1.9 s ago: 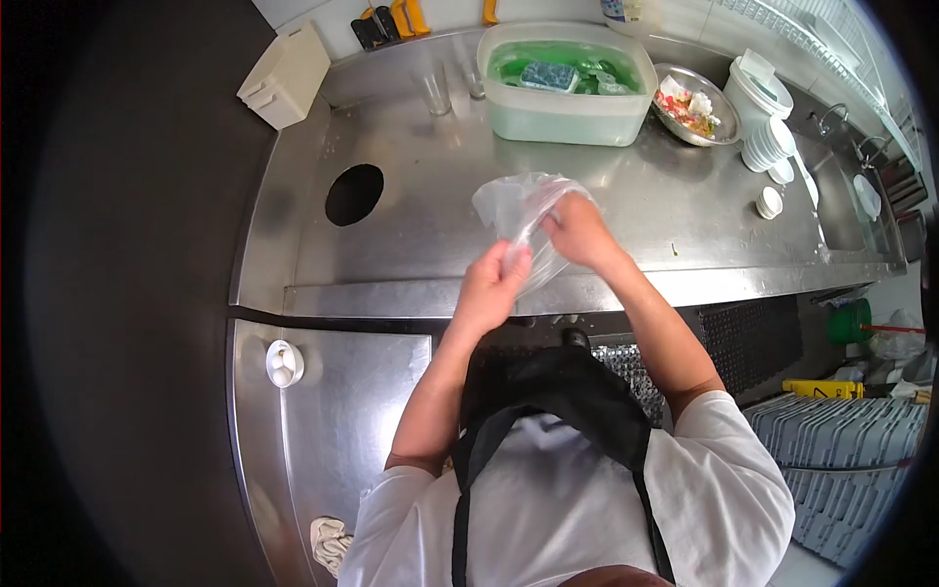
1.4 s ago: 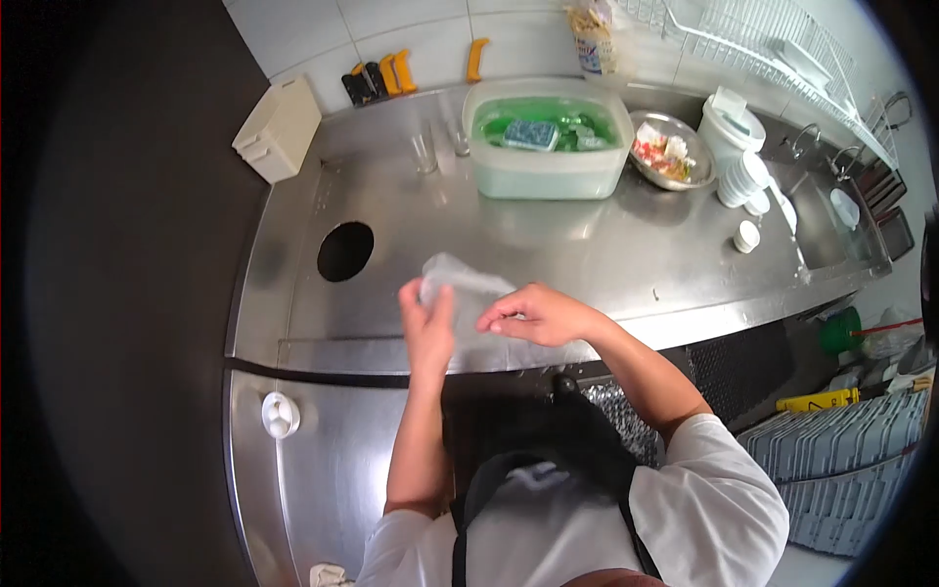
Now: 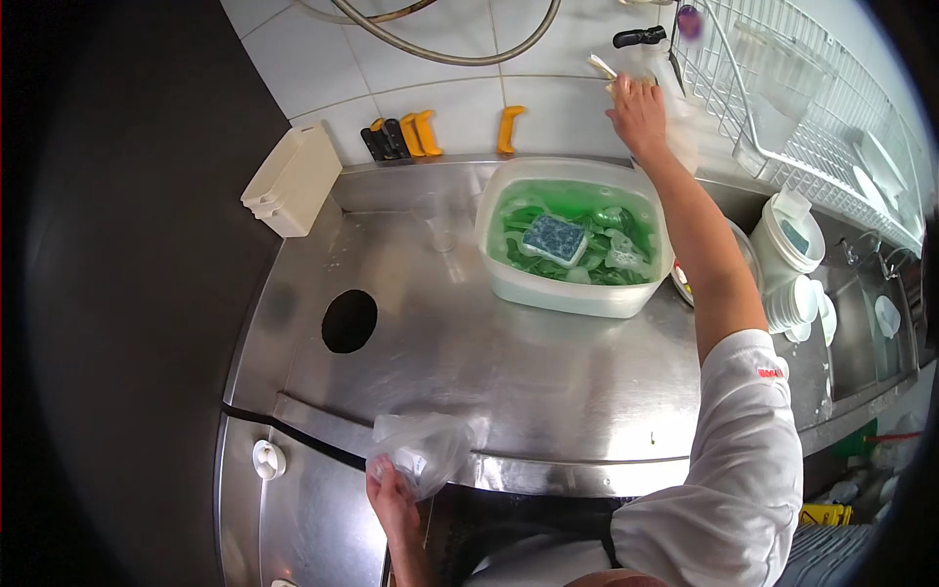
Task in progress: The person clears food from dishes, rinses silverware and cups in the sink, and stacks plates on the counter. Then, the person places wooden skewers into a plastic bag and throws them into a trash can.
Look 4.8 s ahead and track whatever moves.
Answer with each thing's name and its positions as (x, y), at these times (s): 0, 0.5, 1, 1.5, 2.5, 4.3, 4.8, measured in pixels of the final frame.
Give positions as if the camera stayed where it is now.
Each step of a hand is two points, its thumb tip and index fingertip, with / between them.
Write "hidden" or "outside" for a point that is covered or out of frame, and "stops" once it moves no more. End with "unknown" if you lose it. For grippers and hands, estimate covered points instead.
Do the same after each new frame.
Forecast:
clear plastic bag: (423, 451) (420, 449) (420, 449) (419, 449) (418, 447) (430, 427) (458, 413)
bundle of wooden skewers with white wrapper: (610, 73) (616, 86) (619, 93) (633, 93) (649, 67) (771, 70) (540, 481)
left hand: (384, 461)/(387, 462) (382, 461)/(385, 460) (385, 460)/(386, 460) (383, 460)/(386, 462) (382, 456)/(385, 456) (398, 417)/(402, 409) (417, 388)/(433, 382)
right hand: (616, 99)/(623, 83) (606, 113)/(619, 81) (611, 116)/(614, 84) (617, 106)/(619, 87) (628, 54)/(645, 56) unknown

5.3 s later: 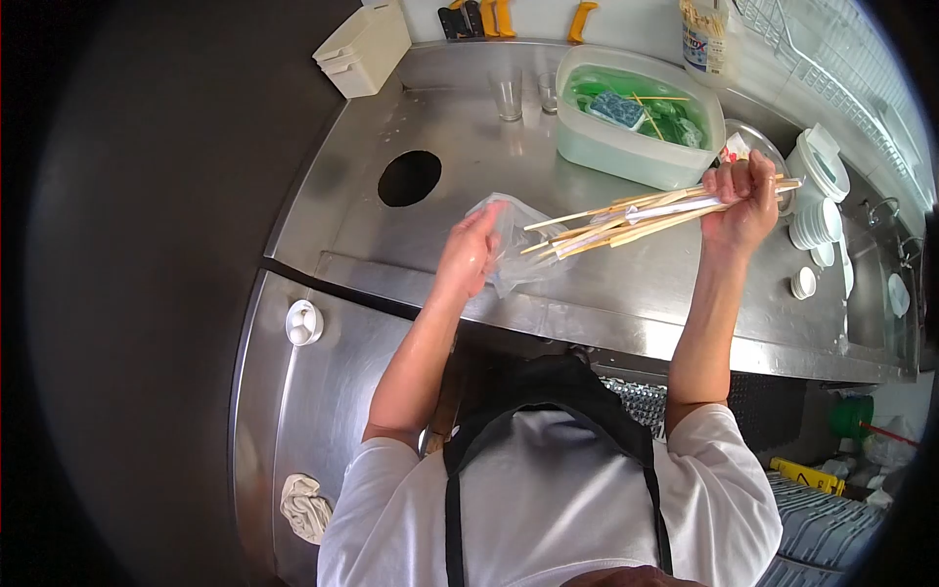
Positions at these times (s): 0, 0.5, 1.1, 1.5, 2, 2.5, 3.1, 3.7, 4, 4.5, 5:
clear plastic bag: (519, 247) (541, 221) (506, 206) (510, 233) (545, 255) (522, 248) (525, 224) (531, 212) (500, 228) (518, 228) (500, 222)
bundle of wooden skewers with white wrapper: (653, 213) (633, 222) (589, 194) (565, 221) (551, 262) (538, 266) (542, 239) (547, 224) (529, 248) (538, 232) (527, 226)
pair of wooden skewers: (653, 109) (653, 109) (653, 109) (653, 109) (653, 109) (653, 109) (623, 88) (640, 78) (596, 212) (548, 232) hidden
left hand: (493, 206)/(508, 206) (523, 188)/(537, 189) (592, 217)/(601, 195) (589, 214)/(587, 200) (537, 209)/(516, 183) (526, 244)/(511, 210) (516, 233)/(501, 213) (529, 182)/(512, 160) (513, 216)/(501, 216) (517, 198)/(524, 206) (497, 226)/(506, 229)
right hand: (757, 155)/(754, 176) (671, 183)/(677, 201) (679, 168)/(661, 177) (647, 199)/(623, 202) (585, 244)/(596, 216) (637, 159)/(642, 157) (651, 99)/(647, 96) (669, 102)/(667, 93) (646, 224)/(638, 212) (578, 200)/(579, 181) (677, 25)/(715, 13)

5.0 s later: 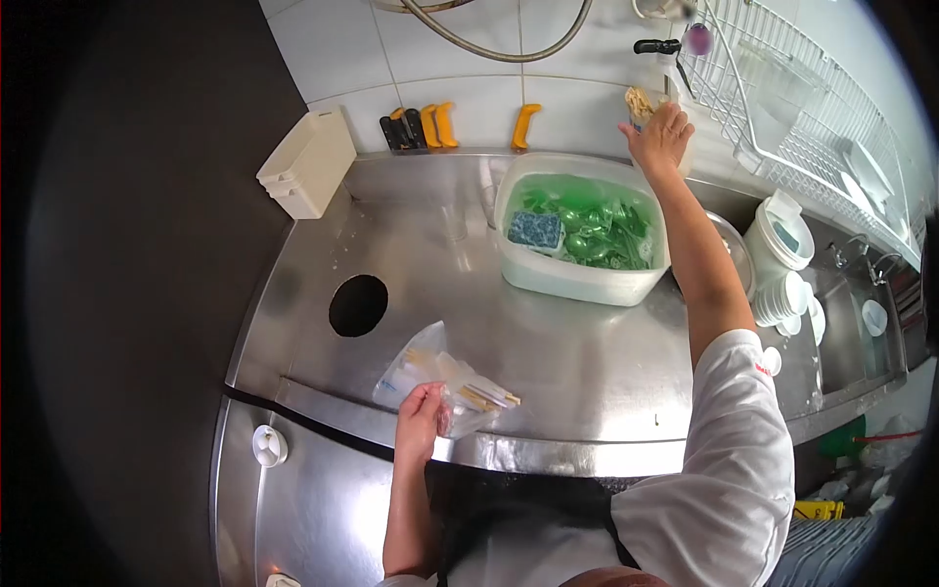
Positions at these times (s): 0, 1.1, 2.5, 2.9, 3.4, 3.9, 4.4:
thick bundle of wooden skewers: (641, 106) (647, 107) (658, 101) (652, 103) (673, 87) (671, 73) (683, 86)
right hand: (625, 127)/(667, 106) (641, 121)/(654, 101) (650, 95)/(660, 87) (647, 80)/(658, 70) (667, 38)/(676, 32) (679, 13)/(689, 9) (729, 25)/(739, 23)

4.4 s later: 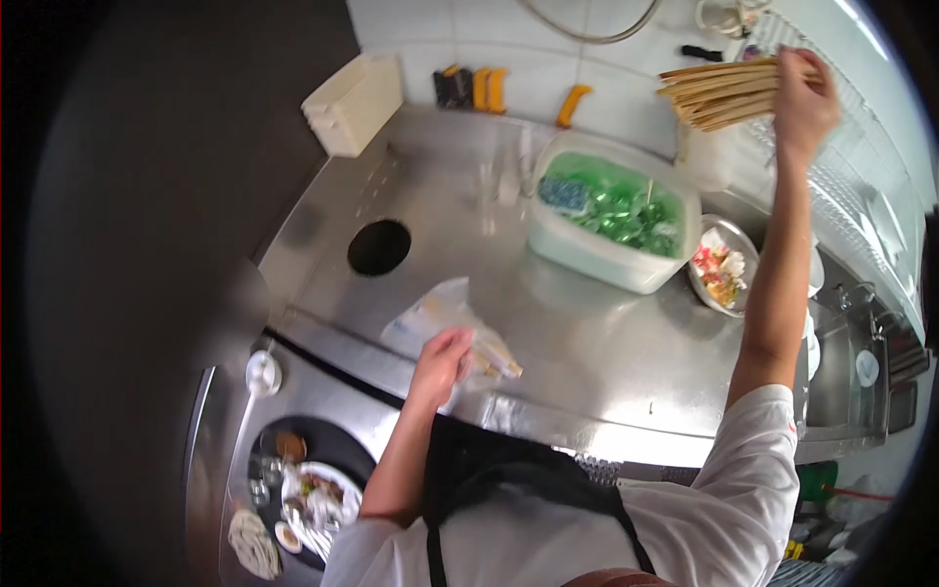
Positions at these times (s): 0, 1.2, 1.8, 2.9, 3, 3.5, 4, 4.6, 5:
clear plastic bag: (448, 330) (548, 374) (665, 406) (755, 413) (755, 417) (767, 408) (750, 403) (709, 397) (710, 406)
bundle of wooden skewers with white wrapper: (477, 345) (597, 375) (700, 419) (762, 417) (762, 420) hidden hidden hidden hidden
thick bundle of wooden skewers: (734, 92) (664, 348) (753, 389) (765, 386) (762, 389) (762, 389) (753, 408) (717, 407) (716, 411)
left hand: (467, 333)/(473, 336) (601, 346)/(602, 342) (703, 386)/(697, 362) (774, 391)/(762, 340) (775, 393)/(764, 341) (787, 402)/(787, 351) (755, 397)/(745, 349) (731, 413)/(721, 370) (736, 421)/(726, 380)
right hand: (783, 50)/(791, 51) (721, 310)/(717, 310) (803, 386)/(799, 386) (798, 371)/(797, 372) (794, 371)/(793, 371) (772, 376)/(771, 373) (759, 379)/(748, 366) (694, 340)/(706, 327) (702, 349)/(707, 340)

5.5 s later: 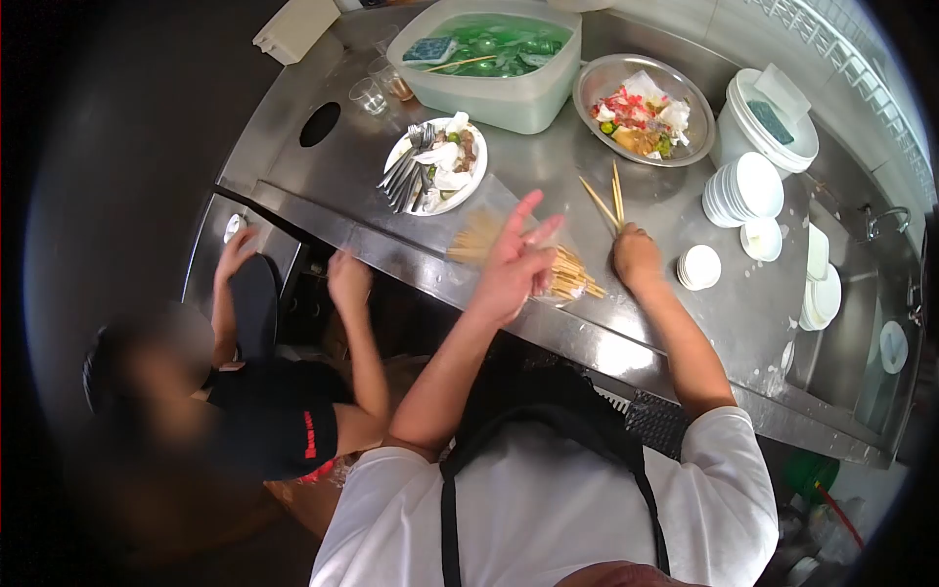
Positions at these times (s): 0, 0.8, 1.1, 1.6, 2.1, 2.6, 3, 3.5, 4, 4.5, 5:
clear plastic bag: (511, 247) (515, 259) (540, 268) (557, 297) (565, 275) (553, 270) (536, 245) (521, 211) (539, 219) (552, 251) (578, 270)
thick bundle of wooden skewers: (525, 260) (532, 273) (564, 283) (572, 311) (556, 291) (550, 286) (531, 262) (507, 226) (528, 228) (537, 255) (577, 288)
three wooden skewers: (609, 201) (573, 276) hidden hidden hidden hidden hidden hidden hidden hidden hidden
single wooden skewer: (461, 63) (461, 63) (461, 63) (461, 63) (461, 63) (461, 63) (461, 63) (461, 63) (543, 112) (689, 241) (631, 260)
left hand: (552, 255)/(538, 197) (550, 257)/(551, 194) (574, 279)/(577, 205) (618, 324)/(640, 256) (589, 566)/(590, 565) (560, 452)/(576, 430) (495, 132)/(496, 113) (501, 0)/outside (488, 17)/(489, 18) (662, 219)/(672, 213) (598, 276)/(608, 271)
right hand: (625, 235)/(629, 240) (582, 278)/(582, 258) (627, 293)/(639, 260) (630, 293)/(631, 276) (657, 277)/(648, 272) (652, 267)/(645, 262) (593, 232)/(590, 230) (570, 245)/(574, 239) (614, 258)/(621, 226) (695, 255)/(696, 249) (662, 304)/(672, 293)

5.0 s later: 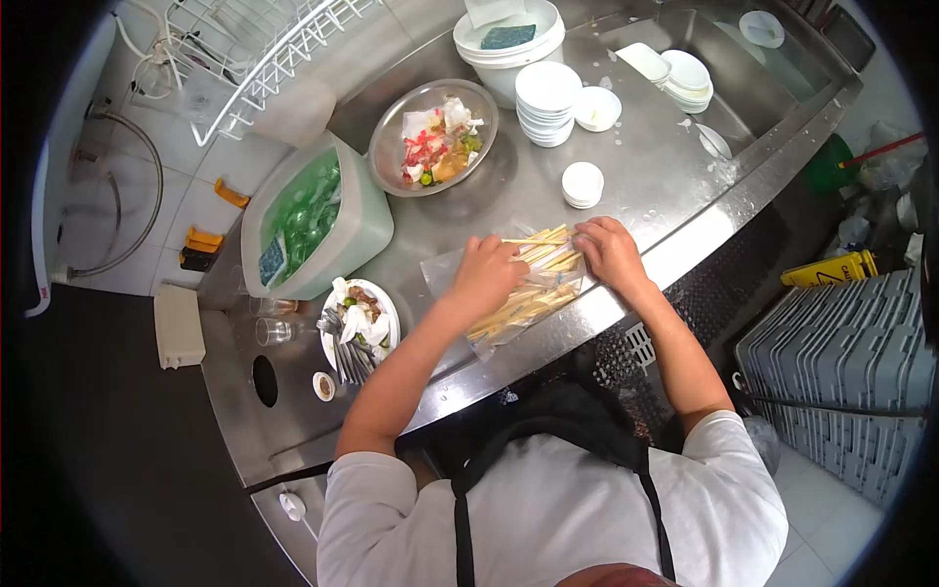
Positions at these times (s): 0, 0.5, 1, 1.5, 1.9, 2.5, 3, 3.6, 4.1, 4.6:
clear plastic bag: (511, 291) (505, 287) (488, 255) (457, 260) stops
thick bundle of wooden skewers: (524, 301) (521, 291) (516, 256) (452, 273) (460, 267) stops
single wooden skewer: (534, 241) (559, 234) hidden hidden hidden hidden hidden hidden hidden hidden
bundle of wooden skewers: (236, 127) (236, 127) (236, 127) (236, 127) (236, 127) (241, 112) (246, 99) (240, 105) (215, 134) (169, 163)
left hand: (522, 281)/(524, 271) (496, 288)/(498, 282) (465, 271)/(472, 266) (385, 283)/(365, 255) (238, 143)/(242, 143) (247, 106)/(253, 106) (249, 96)/(245, 94) (243, 97)/(243, 98) (204, 122)/(204, 130) (147, 150)/(147, 162)
right hand: (582, 242)/(580, 227) (603, 229)/(601, 225) (496, 284)/(484, 275) (505, 272)/(500, 263) (564, 309)/(566, 299) (531, 353)/(545, 340) (531, 370)/(544, 354) (521, 381)/(534, 369) (531, 383)/(538, 376) (520, 381)/(528, 374)

